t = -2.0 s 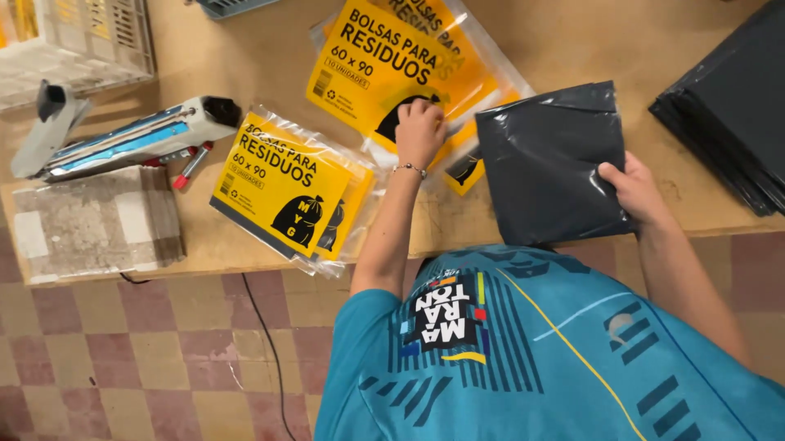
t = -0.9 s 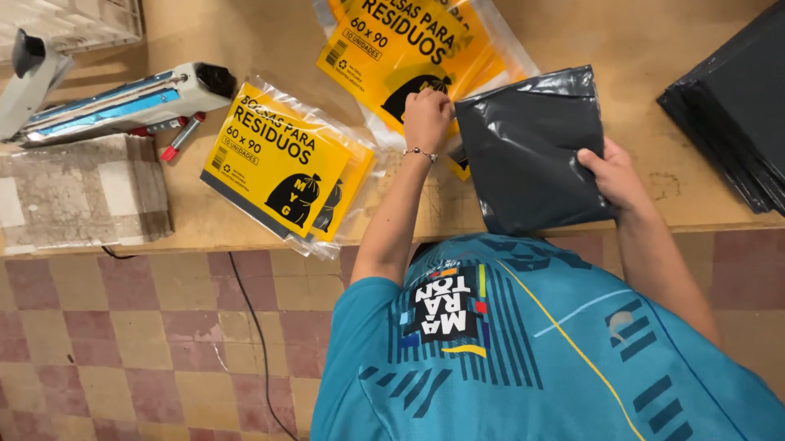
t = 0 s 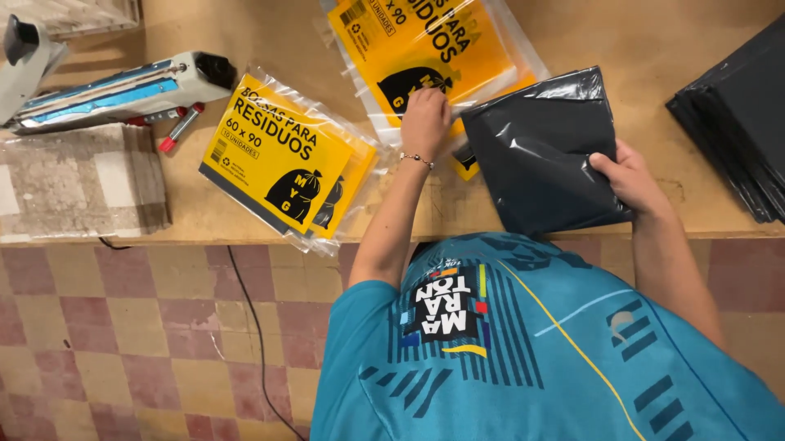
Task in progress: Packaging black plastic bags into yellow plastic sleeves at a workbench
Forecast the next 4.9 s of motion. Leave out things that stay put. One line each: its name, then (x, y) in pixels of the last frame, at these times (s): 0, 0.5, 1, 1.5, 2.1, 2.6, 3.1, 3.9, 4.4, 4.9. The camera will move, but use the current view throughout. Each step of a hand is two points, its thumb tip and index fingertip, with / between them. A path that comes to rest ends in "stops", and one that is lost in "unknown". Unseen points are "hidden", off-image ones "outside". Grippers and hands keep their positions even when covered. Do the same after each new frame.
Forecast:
folded black plastic bag bundle: (546, 152) (539, 151) (490, 158) (477, 157) (479, 172) (492, 159) (318, 135) hidden hidden hidden
yellow printed plastic sleeve: (415, 47) (410, 49) (421, 41) (411, 46) (439, 70) (500, 153) (308, 131) (269, 166) stops
folded black plastic bag bundle: hidden hidden hidden hidden hidden hidden hidden (659, 143) (571, 175) (573, 177)
yellow printed plastic sleeve: hidden hidden hidden hidden hidden (433, 68) (433, 68) (433, 68) (434, 49) (463, 57)
left hand: (446, 102)/(444, 104) (452, 105)/(450, 105) (456, 99)/(453, 97) (425, 124)/(426, 112) (409, 167)/(412, 167) (476, 236)/(454, 206) (254, 175)/(249, 168) (396, 152)/(402, 149) (423, 101)/(422, 105) (463, 116)/(461, 129)
right hand: (590, 156)/(586, 138) (580, 148)/(581, 142) (516, 146)/(515, 138) (507, 72)/(509, 65) (531, 113)/(541, 126) (573, 180)/(575, 194) unknown

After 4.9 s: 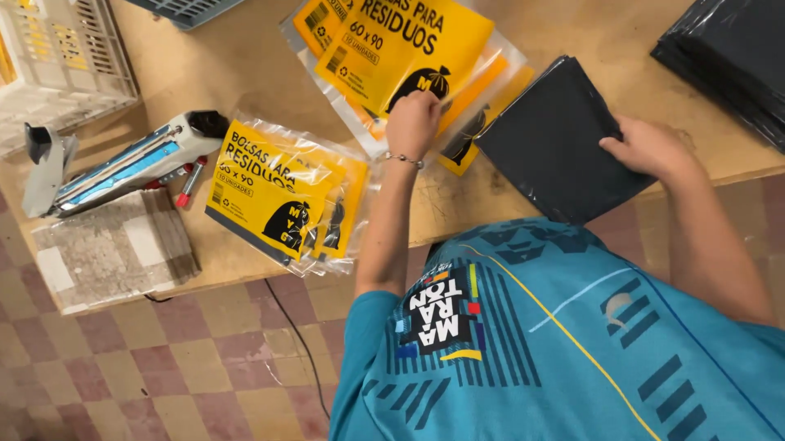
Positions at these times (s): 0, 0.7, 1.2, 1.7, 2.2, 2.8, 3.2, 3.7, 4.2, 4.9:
folded black plastic bag bundle: (564, 141) (562, 123) (559, 119) (557, 112) (485, 144) (523, 130) (488, 142) (472, 142) (498, 159) (278, 158)
yellow printed plastic sleeve: (405, 51) (411, 49) (420, 54) (416, 52) (408, 45) (412, 50) (411, 49) (396, 51) (482, 127) (269, 163)
left hand: (435, 106)/(435, 119) (451, 86)/(442, 91) (464, 94)/(452, 95) (463, 83)/(452, 100) (445, 91)/(441, 90) (438, 96)/(436, 98) (448, 97)/(443, 99) (410, 134)/(399, 120) (457, 225)/(452, 227) (224, 224)/(232, 199)
right hand: (604, 142)/(610, 134) (608, 130)/(609, 112) (601, 132)/(604, 116) (594, 127)/(595, 108) (506, 145)/(500, 131) (562, 140)/(559, 120) (516, 142)/(513, 121) (498, 39)/(499, 34) (565, 178)/(585, 184) (675, 98)/(706, 56)

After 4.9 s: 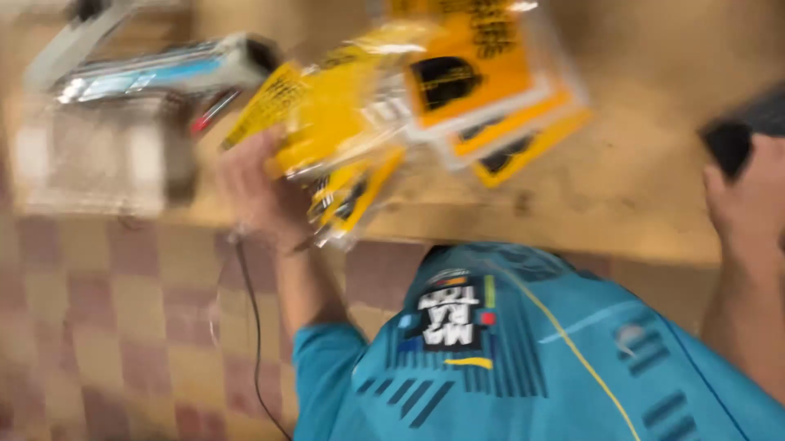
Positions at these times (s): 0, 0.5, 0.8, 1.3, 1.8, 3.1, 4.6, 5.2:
yellow printed plastic sleeve: (337, 104) (293, 150) stops
folded black plastic bag bundle: hidden outside (779, 160) (588, 182) (591, 181) (592, 199) (492, 168) (508, 181)
yellow printed plastic sleeve: (472, 61) (472, 61) (472, 61) (472, 61) (472, 61) (460, 28) (460, 47) (502, 152)
left hand: (268, 153)/(285, 131) (323, 187)/(316, 173) (420, 171)/(408, 151) (536, 152)/(521, 117) (553, 119)/(541, 128) (463, 69)/(455, 78) (428, 134)/(426, 116) (451, 240)/(457, 232)
right hand: (705, 167)/(745, 136) outside (709, 178)/(707, 172) (534, 211)/(547, 175) (534, 211)/(552, 173) (624, 202)/(624, 191) (537, 93)/(551, 91) (569, 224)/(573, 236)

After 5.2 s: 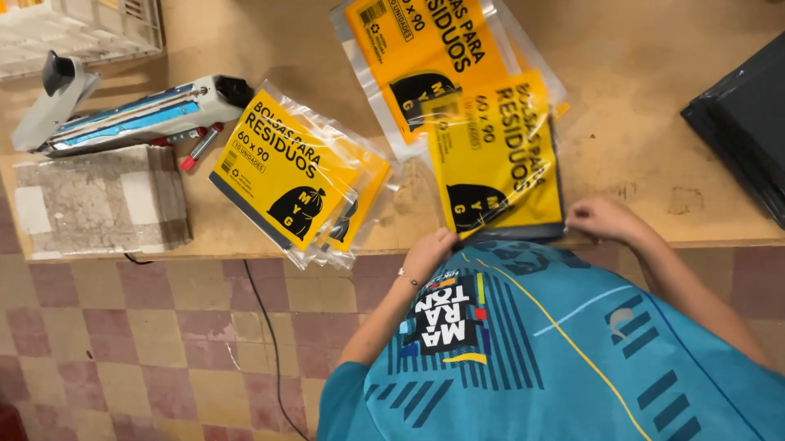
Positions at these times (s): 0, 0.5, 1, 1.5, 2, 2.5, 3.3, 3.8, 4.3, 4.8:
folded black plastic bag bundle: (503, 184) (502, 155) (271, 174) hidden hidden hidden hidden hidden hidden hidden
yellow printed plastic sleeve: (493, 157) (505, 145) (272, 165) (292, 178) stops
folded black plastic bag bundle: hidden hidden hidden outside (595, 169) (575, 175) (588, 150) (575, 157) (541, 165) (562, 152)
yellow printed plastic sleeve: (423, 61) (423, 61) (423, 61) (423, 61) (431, 55) (439, 53) (441, 58) (443, 58) (441, 60) (433, 57)
left hand: (452, 247)/(456, 240) (442, 183)/(447, 168) (277, 198)/(280, 195) (359, 187)/(334, 174) (434, 133)/(432, 112) (435, 103)/(430, 113) (469, 111)/(467, 116) (491, 111)/(474, 116) (473, 114)/(471, 115) (466, 119)/(461, 113)
right hand: (568, 222)/(572, 233) (576, 202)/(563, 195) (763, 151)/outside outside (551, 213)/(558, 205) (595, 177)/(636, 177) (637, 159)/(635, 147) (616, 172)/(614, 156) (574, 169)/(576, 159) (601, 163)/(607, 159)

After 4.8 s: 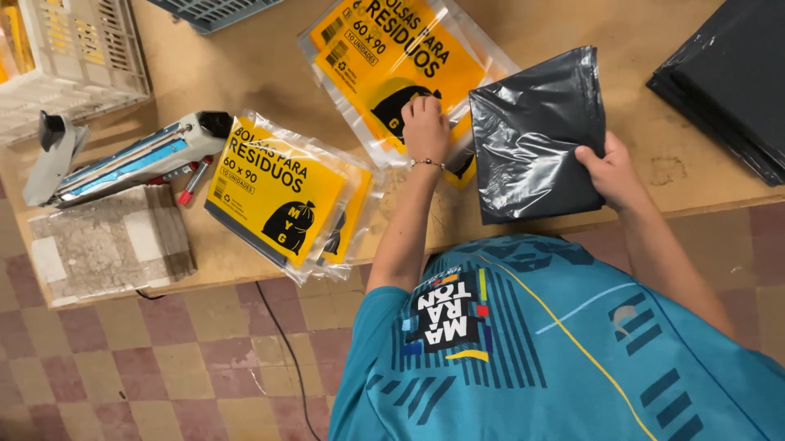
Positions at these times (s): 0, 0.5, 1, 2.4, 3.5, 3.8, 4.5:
folded black plastic bag bundle: (537, 137) (509, 147) (495, 144) (464, 184) hidden hidden hidden
yellow printed plastic sleeve: (399, 64) (405, 63) (383, 69) (432, 97) (253, 188) (269, 192) (278, 197)
folded black plastic bag bundle: hidden hidden hidden hidden outside outside (565, 160)
left hand: (443, 119)/(437, 113) (445, 111)/(443, 115) (425, 115)/(420, 116) (400, 186)/(398, 184) (225, 246)/(217, 234) (297, 224)/(294, 222) (429, 141)/(422, 122)
right hand: (577, 142)/(582, 138) (546, 149)/(548, 143) (533, 146)/(533, 135) (506, 144)/(517, 145) (725, 138)/(752, 106) (761, 111)/(756, 111) (572, 160)/(587, 121)

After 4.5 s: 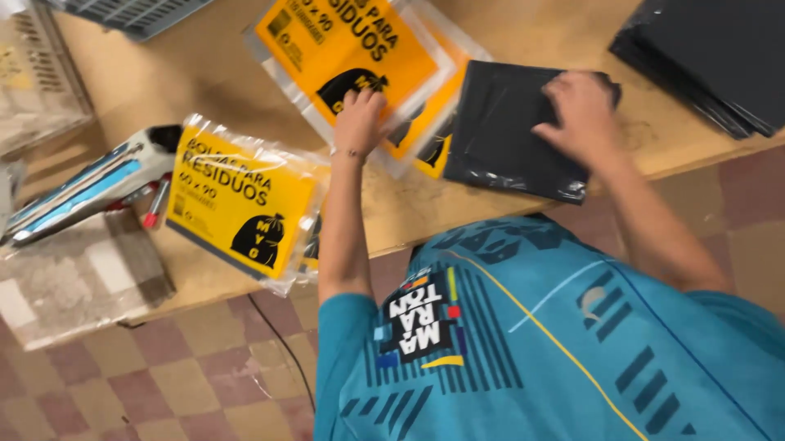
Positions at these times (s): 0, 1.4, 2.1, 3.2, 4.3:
folded black plastic bag bundle: (527, 131) (537, 123) (453, 154) (452, 128) hidden
yellow printed plastic sleeve: (353, 59) (365, 56) (368, 53) (450, 128) (239, 201)
left hand: (390, 127)/(380, 108) (405, 99)/(404, 110) (418, 103)/(416, 100) (470, 229)/(432, 179) (316, 198)/(301, 199)
right hand: (535, 130)/(546, 89) (586, 127)/(586, 123) (468, 140)/(469, 123) (506, 170)/(514, 184) (660, 90)/(657, 89)

